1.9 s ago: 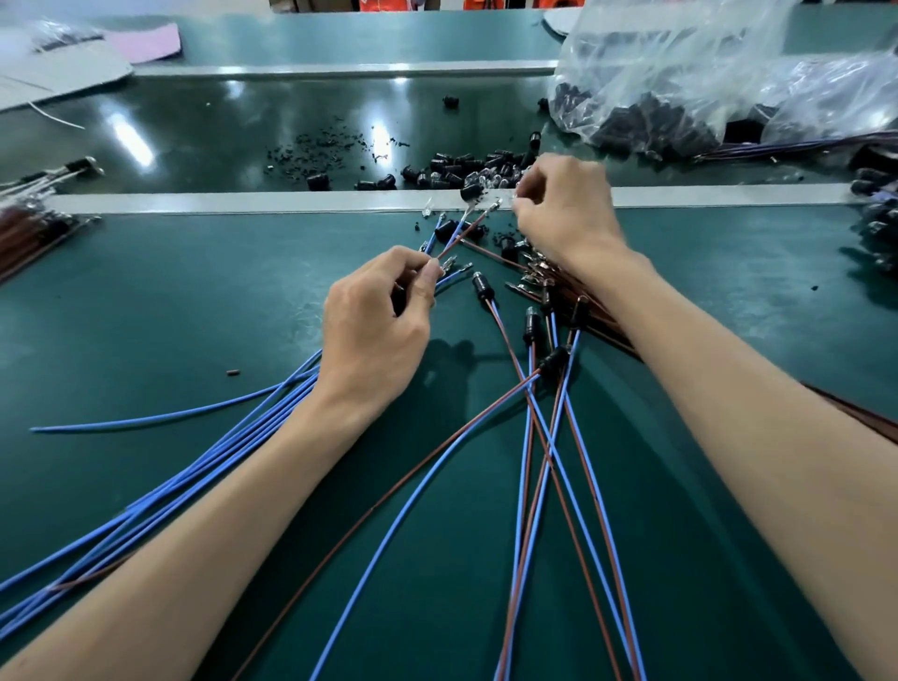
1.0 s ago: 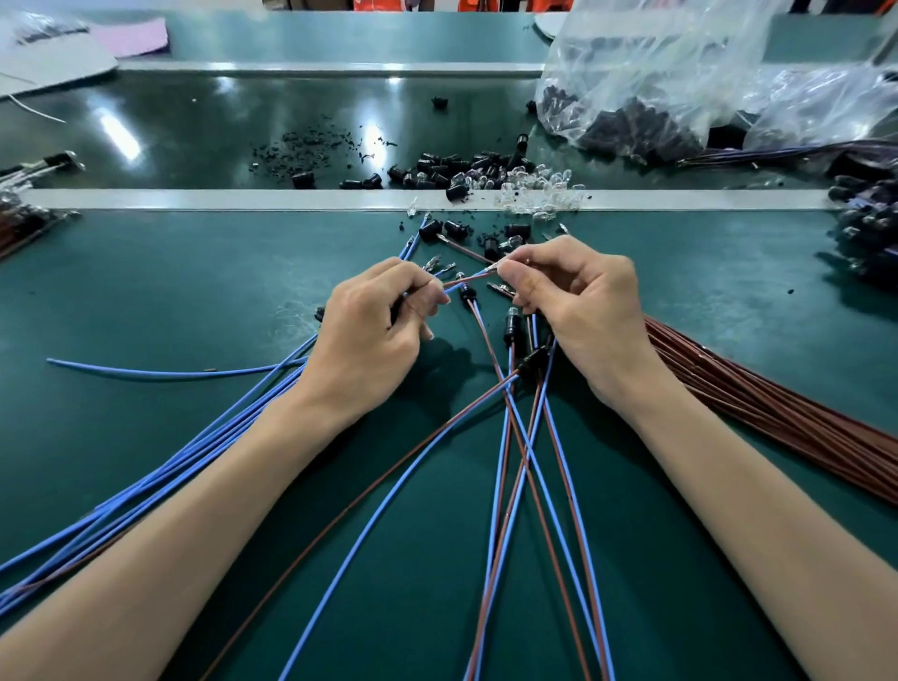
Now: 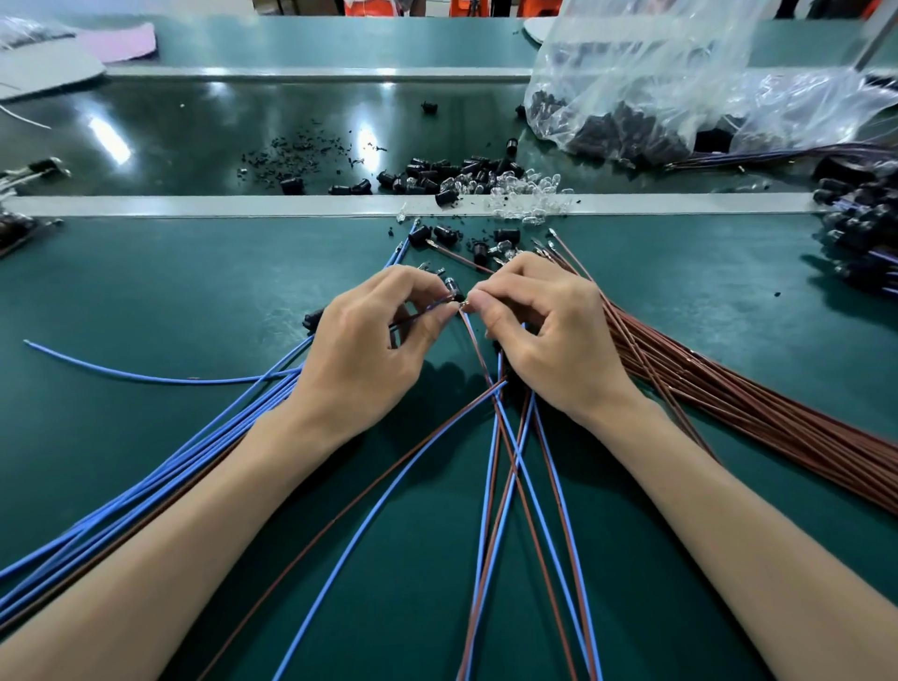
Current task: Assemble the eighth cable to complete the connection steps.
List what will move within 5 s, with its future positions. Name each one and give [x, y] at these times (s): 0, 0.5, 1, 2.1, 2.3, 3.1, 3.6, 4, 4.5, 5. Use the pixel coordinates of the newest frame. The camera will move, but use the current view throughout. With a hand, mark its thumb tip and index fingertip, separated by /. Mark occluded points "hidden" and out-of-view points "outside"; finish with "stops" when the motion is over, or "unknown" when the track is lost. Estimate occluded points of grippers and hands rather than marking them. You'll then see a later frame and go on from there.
blue and brown wire pair with black housing: [421, 312] [406, 325] [400, 331] [391, 334] stops
left hand: [453, 300]/[443, 295] [450, 301]/[449, 298] [461, 306]/[447, 309] [451, 302]/[445, 313] [452, 307]/[451, 315] [459, 312]/[454, 317] [453, 314]/[455, 318] [455, 313]/[455, 325] [452, 310]/[454, 316] [455, 307]/[457, 315]
right hand: [476, 293]/[469, 296] [476, 289]/[476, 287] [462, 297]/[460, 287] [456, 313]/[457, 307] [457, 315]/[455, 305] [456, 322]/[458, 278] [455, 324]/[452, 288] [461, 314]/[458, 298] stops

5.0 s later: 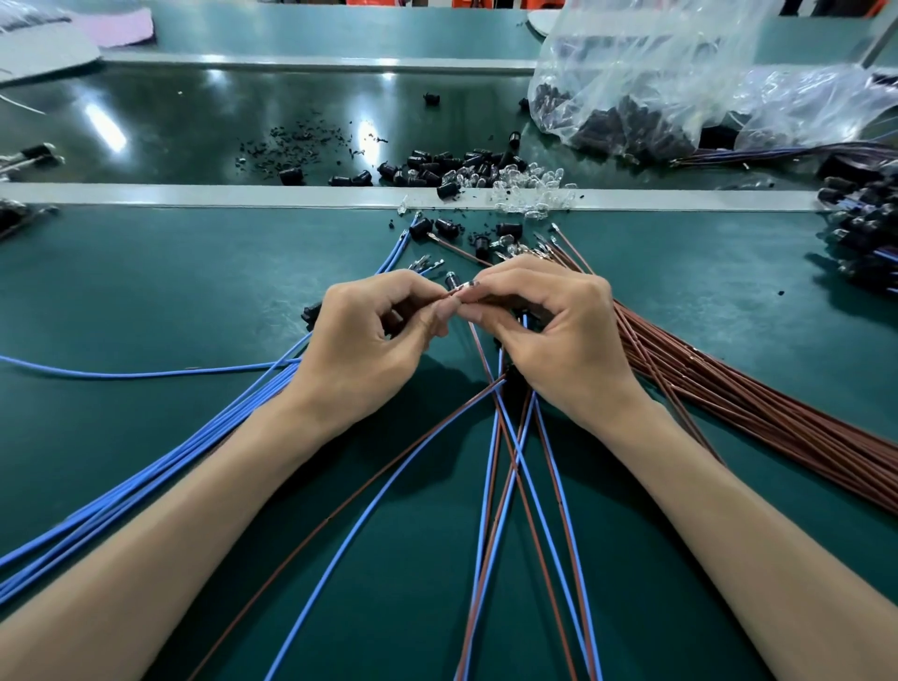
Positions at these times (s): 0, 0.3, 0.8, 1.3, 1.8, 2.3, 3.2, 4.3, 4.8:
blue and brown wire pair with black housing: [393, 327] [411, 320] [430, 323] [392, 316] [380, 309] [418, 321] [420, 323] [392, 344] [397, 348]
small clear LED bulb: [463, 288] [460, 308] [458, 302] [457, 297] [458, 290] [458, 284] [461, 289] [452, 299] [455, 305]
left hand: [456, 300]/[458, 308] [419, 261]/[427, 224] [458, 279]/[455, 285] [455, 273]/[464, 292] [451, 275]/[456, 279] [450, 270]/[462, 269] [448, 277]/[458, 293] [442, 292]/[454, 319] [447, 300]/[456, 322]
right hand: [462, 305]/[461, 289] [457, 314]/[465, 299] [458, 316]/[462, 304] [460, 304]/[471, 289] [463, 297]/[477, 286] [463, 290]/[476, 281] [467, 290]/[477, 281] [457, 302]/[468, 289] [456, 309]/[466, 293]

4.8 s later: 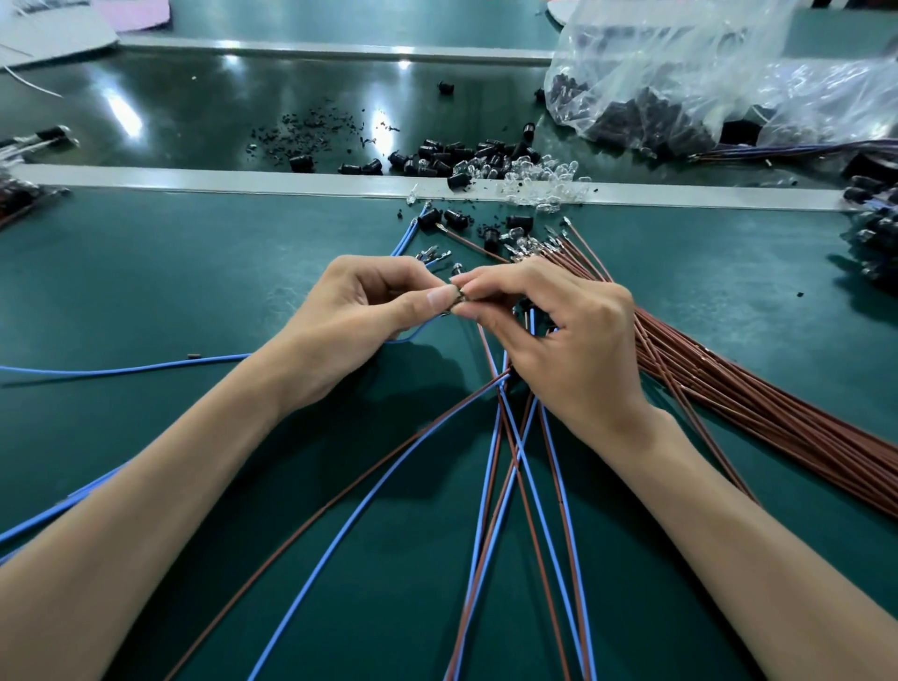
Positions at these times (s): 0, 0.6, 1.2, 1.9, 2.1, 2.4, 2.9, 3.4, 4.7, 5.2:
blue and brown wire pair with black housing: [400, 338] [363, 336] [403, 283] [385, 287] [386, 292] [400, 308] [395, 296] [388, 289] [390, 298] [404, 296]
small clear LED bulb: [460, 296] [468, 291] [518, 259] [511, 259] [510, 259] [513, 258] [511, 261] [501, 274] [492, 281] [486, 285]
left hand: [452, 291]/[460, 314] [411, 251]/[420, 243] [396, 296]/[381, 291] [353, 274]/[352, 287] [360, 277]/[363, 290] [404, 329]/[381, 314] [396, 308]/[386, 290] [385, 299]/[391, 280] [372, 304]/[420, 285] [394, 298]/[423, 262]
right hand: [461, 300]/[472, 284] [478, 294]/[484, 287] [517, 263]/[525, 253] [514, 263]/[514, 248] [513, 262]/[513, 247] [514, 260]/[517, 245] [513, 261]/[516, 249] [503, 272]/[504, 262] [496, 282]/[495, 270] [488, 286]/[489, 272]

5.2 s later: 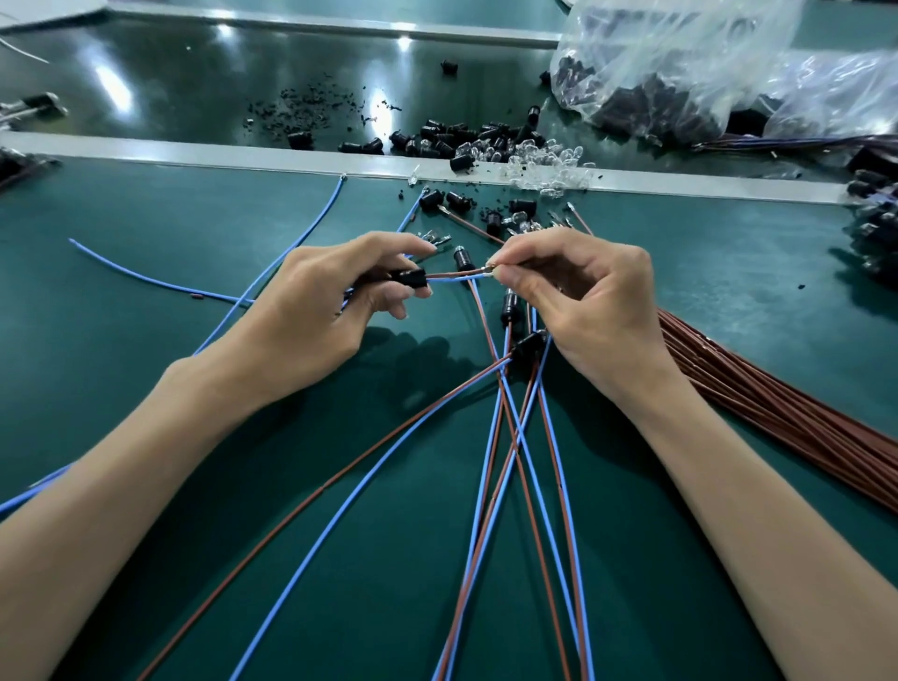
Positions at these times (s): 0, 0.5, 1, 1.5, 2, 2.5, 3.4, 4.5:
blue and brown wire pair with black housing: [408, 278] [415, 272] [430, 279] [445, 294] [448, 305] [447, 308] [450, 294] [469, 315]
small clear LED bulb: [492, 268] [497, 258] [484, 267] [472, 285] [469, 295] [470, 297] [476, 280] hidden
left hand: [397, 279]/[428, 244] [419, 277]/[406, 277] [436, 295]/[404, 295] [445, 299]/[403, 318] [453, 307]/[410, 327] [453, 305]/[406, 327] [456, 299]/[423, 307] [458, 310]/[448, 353]
right hand: [494, 270]/[496, 255] [498, 259]/[501, 243] [484, 273]/[487, 256] [473, 289]/[475, 270] [466, 304]/[469, 289] [466, 313]/[470, 288] [467, 293]/[470, 275] [440, 328]/[443, 298]

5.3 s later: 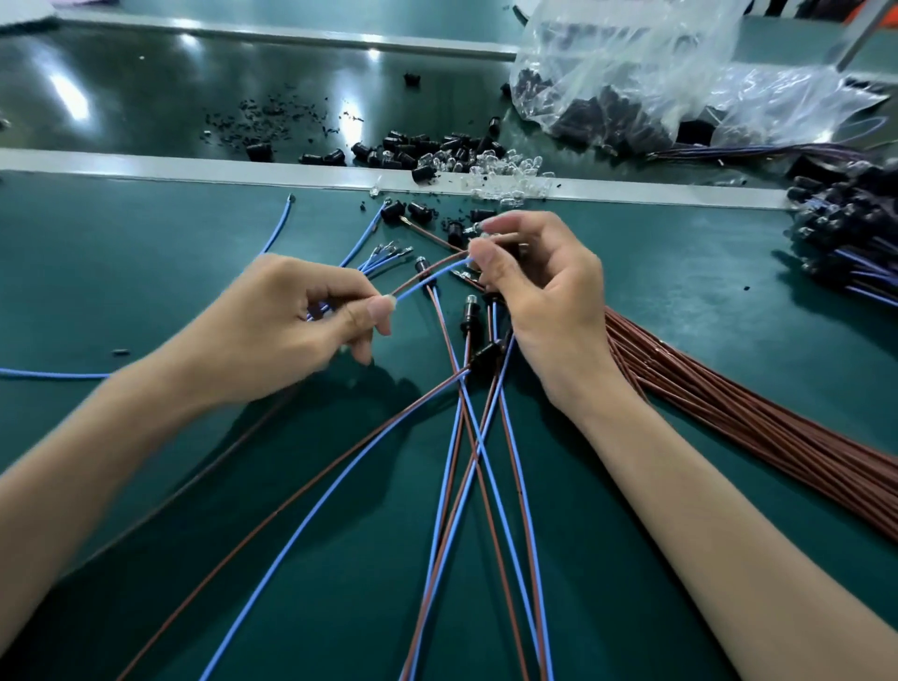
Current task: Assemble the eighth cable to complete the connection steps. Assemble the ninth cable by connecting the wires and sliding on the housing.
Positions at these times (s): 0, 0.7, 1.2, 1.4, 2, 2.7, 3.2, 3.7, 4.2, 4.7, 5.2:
blue and brown wire pair with black housing: [400, 293] [478, 383] [468, 439] [469, 455] stops
single blue wire: [267, 248] [267, 248] [267, 248] [267, 248] [267, 248] [163, 403] [250, 431] [408, 335] [512, 250] [539, 223] [575, 205]
black plastic housing: [394, 212] [394, 212] [394, 212] [394, 212] [399, 215] [209, 245] [350, 267] [346, 308] [341, 310] [351, 316] [356, 300]
left hand: [395, 303]/[394, 336] [476, 340]/[479, 367] [390, 315]/[353, 342] [380, 266]/[353, 287] [429, 207]/[425, 192] [246, 271]/[205, 253] [384, 280]/[372, 268] [413, 335]/[360, 329] [417, 326]/[362, 323] [423, 350]/[371, 329] [414, 300]/[379, 309]
right hand: [467, 245]/[481, 229] [462, 258]/[474, 207] [442, 293]/[442, 284] [441, 290]/[441, 288] [440, 283]/[440, 278] [435, 292]/[432, 294] [426, 270]/[424, 290] [529, 216]/[516, 250] [532, 215]/[525, 232] [518, 217]/[506, 241] [497, 224]/[481, 253]

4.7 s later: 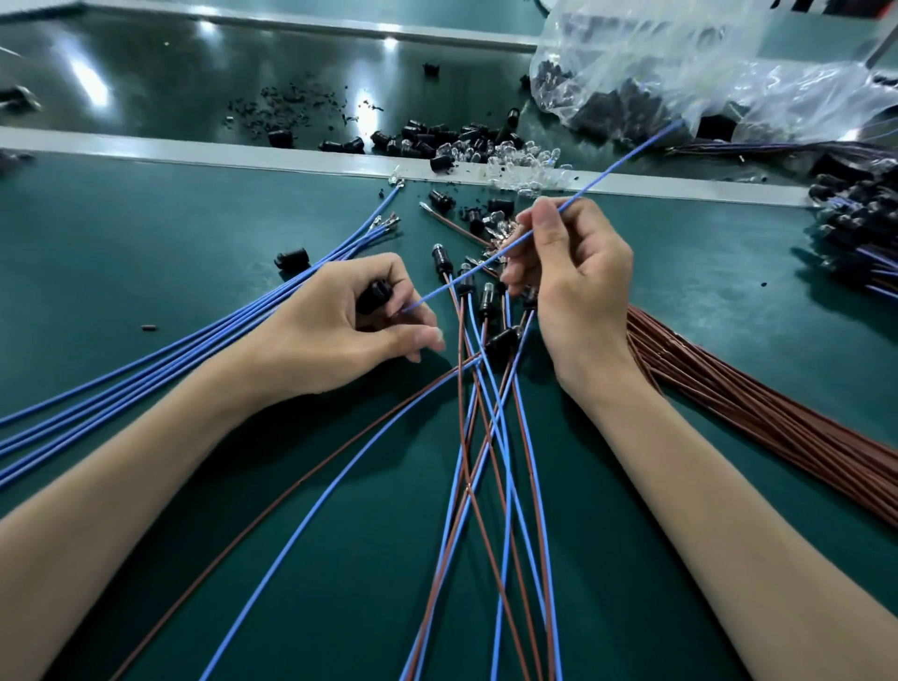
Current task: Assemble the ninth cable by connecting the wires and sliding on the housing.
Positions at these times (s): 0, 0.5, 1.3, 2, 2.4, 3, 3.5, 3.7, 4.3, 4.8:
single blue wire: [561, 208] [596, 191] [618, 188] [623, 193] [623, 200] [621, 201] [600, 224] [599, 208] [580, 196] [505, 235]
black plastic housing: [373, 296] [378, 281] [392, 275] [398, 262] [423, 272] [429, 283] [435, 296] [432, 294] [455, 304] [459, 293]
left hand: [440, 333]/[390, 311] [434, 284]/[398, 292] [418, 279]/[432, 242] [423, 271]/[414, 249] [432, 291]/[426, 262] [440, 296]/[438, 280] [445, 308]/[444, 296] [445, 307]/[441, 297] [468, 319]/[456, 320] [455, 305]/[448, 327]
right hand: [538, 205]/[525, 228] [517, 211]/[501, 239] [518, 211]/[503, 238] [505, 214]/[502, 229] [508, 212]/[507, 226] [490, 224]/[491, 233] [446, 264]/[448, 263] [503, 217]/[501, 232] [466, 239]/[475, 266] [485, 225]/[481, 248]

